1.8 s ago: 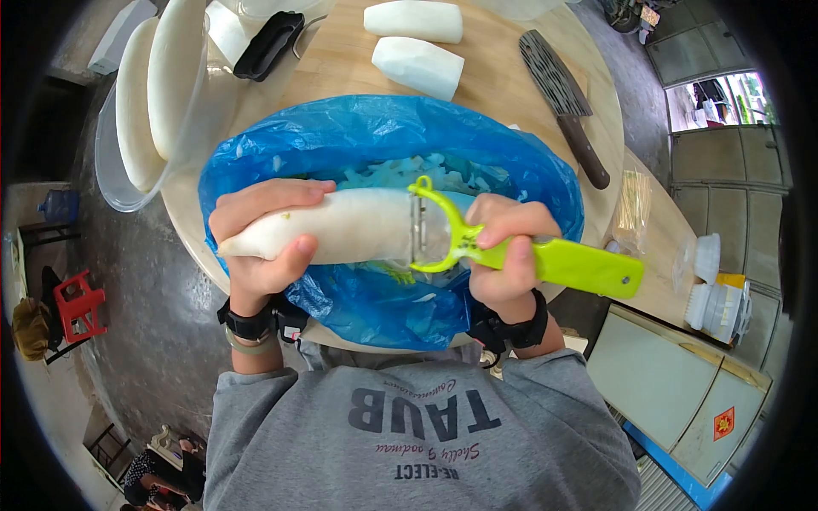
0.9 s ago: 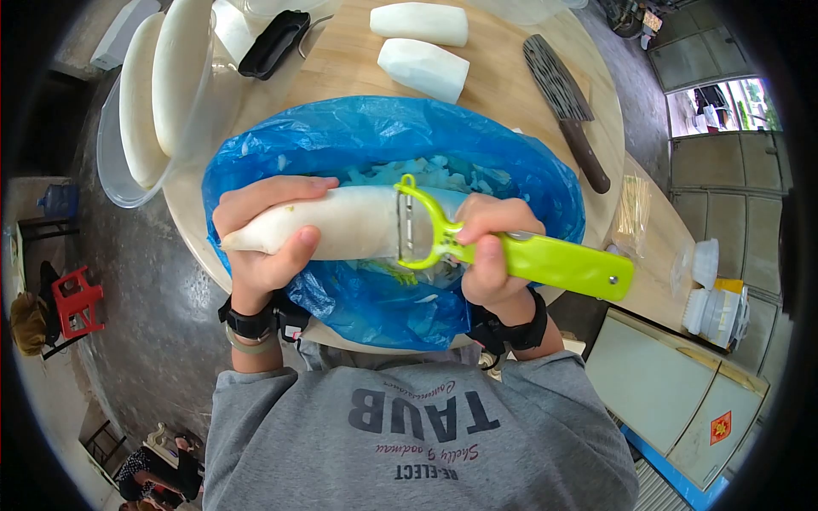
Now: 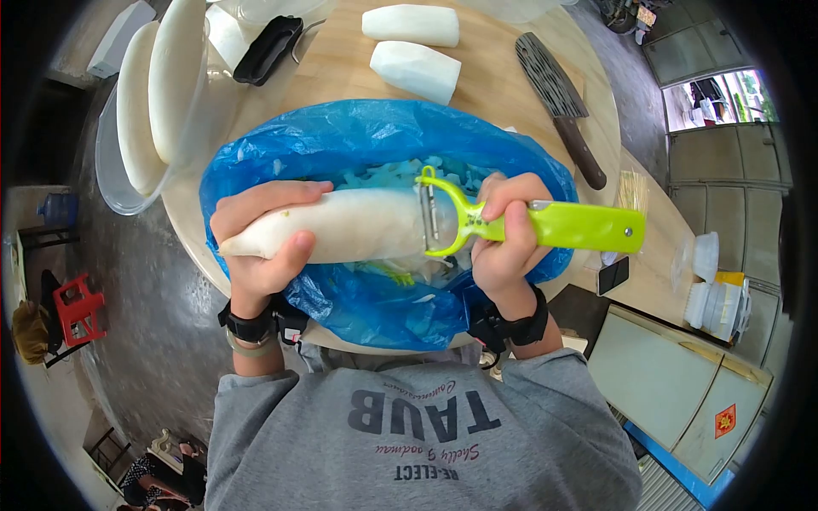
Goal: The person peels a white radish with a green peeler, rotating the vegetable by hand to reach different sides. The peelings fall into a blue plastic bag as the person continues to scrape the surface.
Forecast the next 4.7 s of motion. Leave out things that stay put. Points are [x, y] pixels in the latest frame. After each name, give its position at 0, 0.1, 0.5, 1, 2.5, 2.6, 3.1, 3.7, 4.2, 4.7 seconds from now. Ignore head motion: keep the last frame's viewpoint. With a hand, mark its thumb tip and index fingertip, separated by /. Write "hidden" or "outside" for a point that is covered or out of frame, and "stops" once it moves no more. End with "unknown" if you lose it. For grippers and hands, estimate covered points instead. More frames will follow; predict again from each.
green Y-shaped peeler: [537, 224] [517, 225] [543, 210] [534, 194] [501, 221] [492, 233] [530, 213] [535, 205] [526, 201] [491, 212]
right hand: [510, 200]/[487, 206] [484, 208]/[465, 216] [524, 192]/[500, 201] [506, 176]/[490, 187] [477, 226]/[455, 211] [455, 238]/[441, 215] [510, 202]/[485, 198] [508, 192]/[487, 191] [496, 187]/[479, 192] [467, 205]/[441, 209]

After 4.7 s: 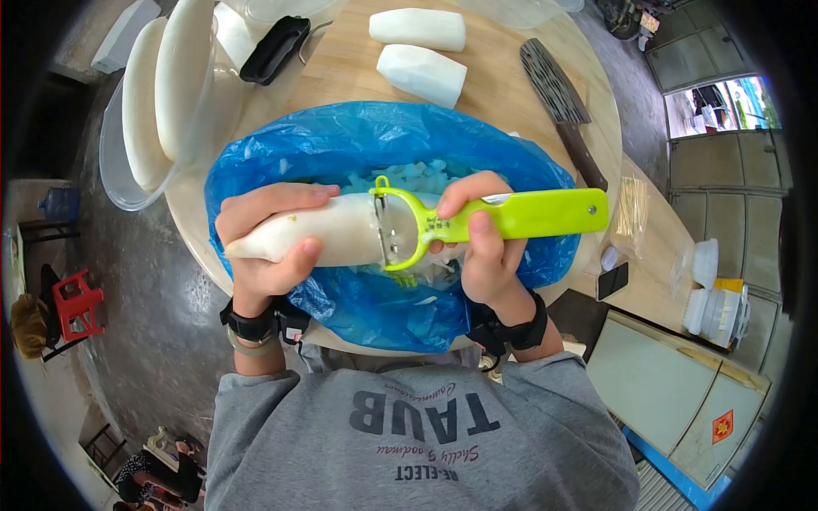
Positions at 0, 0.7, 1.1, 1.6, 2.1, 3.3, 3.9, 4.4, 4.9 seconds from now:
long white radish with tapered tip: [353, 230] [355, 228] [358, 229] [357, 229] [356, 228] [361, 237] [370, 240] [364, 229] [361, 229]
green Y-shaped peeler: [497, 216] [503, 213] [540, 192] [528, 211] [520, 211] [536, 209] [549, 210] [545, 227] [539, 227]
right hand: [474, 208]/[448, 212] [476, 203]/[456, 212] [530, 181]/[509, 190] [501, 205]/[482, 212] [496, 206]/[474, 215] [546, 196]/[524, 199] [567, 194]/[544, 196] [529, 218]/[502, 213] [514, 217]/[491, 221]

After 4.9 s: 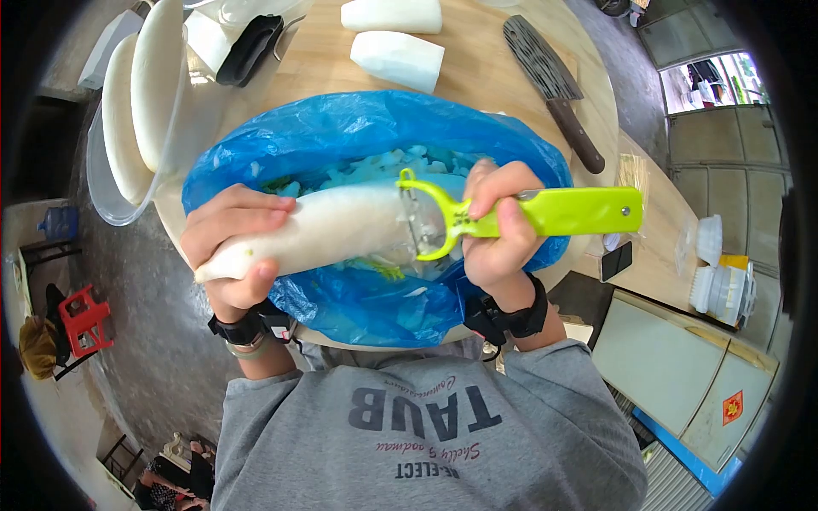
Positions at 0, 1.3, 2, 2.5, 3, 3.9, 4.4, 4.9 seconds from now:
green Y-shaped peeler: [527, 212] [528, 195] [530, 181] [532, 172] [498, 180] [525, 163] [512, 166] [510, 163]
left hand: [278, 267]/[277, 213] [281, 266]/[279, 212] [284, 274]/[281, 219] [286, 281]/[283, 230] [289, 280]/[284, 229] [289, 284]/[283, 230] [291, 288]/[286, 237] unknown
right hand: [497, 203]/[473, 208] [509, 178]/[487, 189] [515, 164]/[494, 178] [512, 160]/[495, 172] [470, 169]/[455, 189] [501, 150]/[484, 165] [483, 155]/[465, 175] [487, 152]/[471, 174]

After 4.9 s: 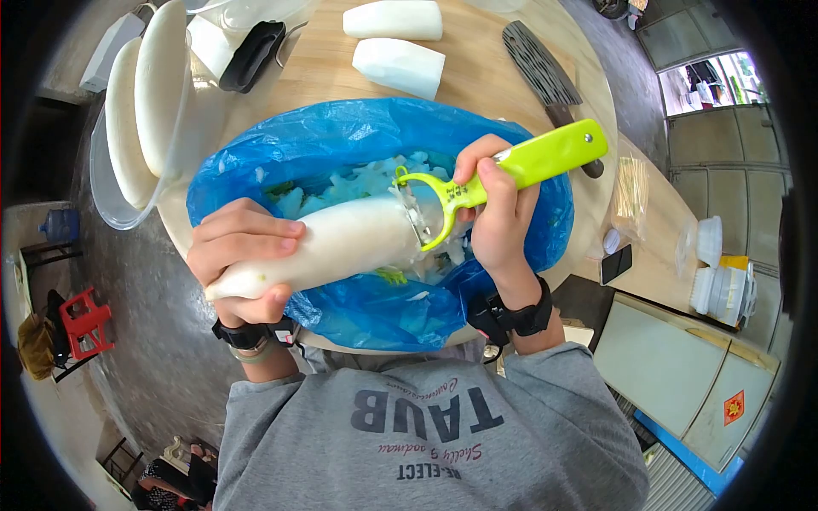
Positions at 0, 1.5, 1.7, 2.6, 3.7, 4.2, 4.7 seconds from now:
green Y-shaped peeler: [510, 169] [498, 171] [515, 167] [495, 175] [517, 169] [526, 178] [516, 161]
right hand: [487, 159]/[472, 180] [481, 161]/[462, 181] [494, 153]/[476, 169] [477, 163]/[460, 184] [502, 158]/[482, 175] [512, 163]/[490, 177] [494, 151]/[482, 167]

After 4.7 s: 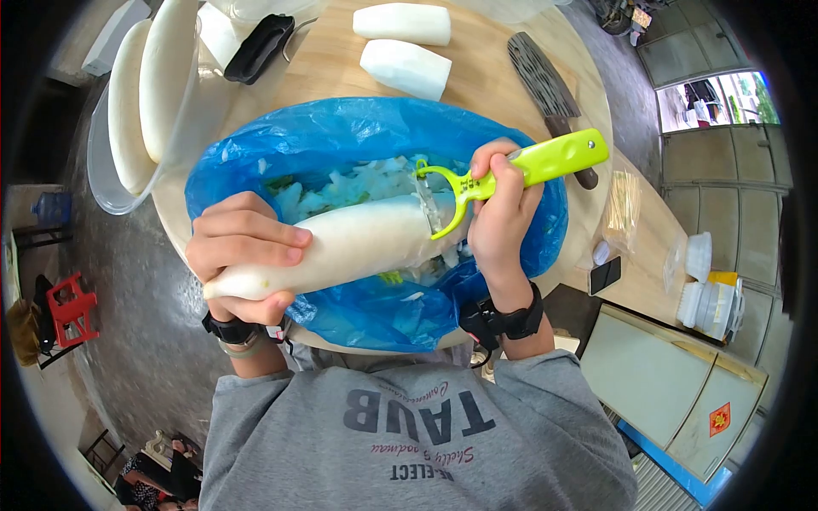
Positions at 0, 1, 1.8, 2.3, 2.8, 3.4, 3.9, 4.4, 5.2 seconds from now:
green Y-shaped peeler: [518, 167] [488, 212] [496, 195] [502, 204] [499, 198] [505, 212] [504, 201] [474, 205] [470, 222]
left hand: [298, 296]/[295, 250] [287, 278]/[286, 224] stops
right hand: [498, 157]/[484, 172] [461, 197]/[440, 206] [448, 193]/[485, 168] [459, 198]/[498, 178] [449, 187]/[488, 169] [453, 200]/[500, 187] [460, 183]/[496, 169] [418, 189]/[457, 168] [416, 200]/[462, 185]

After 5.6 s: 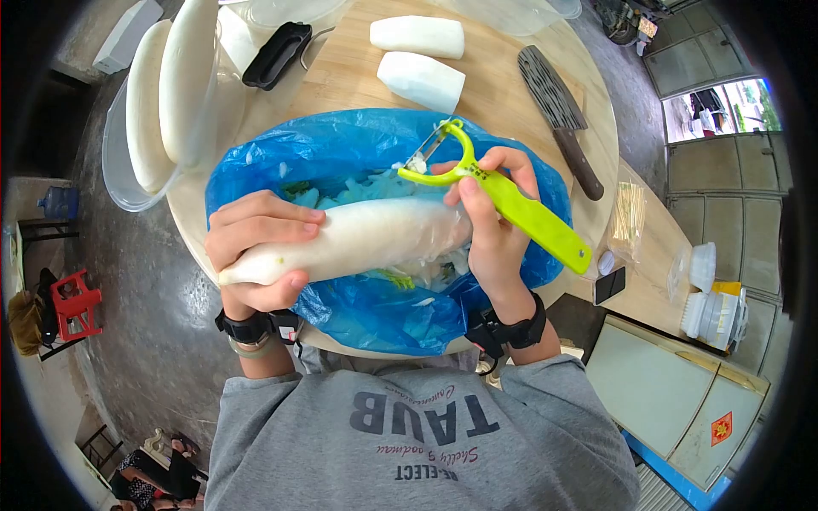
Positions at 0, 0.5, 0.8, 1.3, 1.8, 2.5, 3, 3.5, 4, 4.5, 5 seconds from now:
long white radish with tapered tip: [353, 238] [354, 240] [354, 243] [346, 250] [343, 249] [335, 253] [330, 256] [317, 262] [315, 262] [343, 245] [345, 241]
green Y-shaped peeler: [500, 195] [464, 240] [446, 246] [410, 246] [393, 245] [375, 249] [370, 251] [357, 255] [360, 254] [417, 248] [443, 254]
left hand: [312, 276]/[310, 228] [313, 276]/[312, 227] [311, 283]/[313, 226] [306, 290]/[317, 208] [305, 291]/[310, 188] [309, 288]/[311, 188] [308, 288]/[310, 187] [307, 294]/[311, 194] [306, 292]/[313, 193] [307, 285]/[298, 196] [309, 283]/[302, 205]
right hand: [460, 182]/[478, 165] [415, 239]/[421, 195] [395, 252]/[407, 196] [373, 267]/[365, 203] [373, 277]/[356, 203] [365, 265]/[343, 228] [361, 264]/[338, 233] [335, 280]/[324, 243] [334, 281]/[324, 247] [374, 253]/[382, 197] [412, 248]/[410, 207]

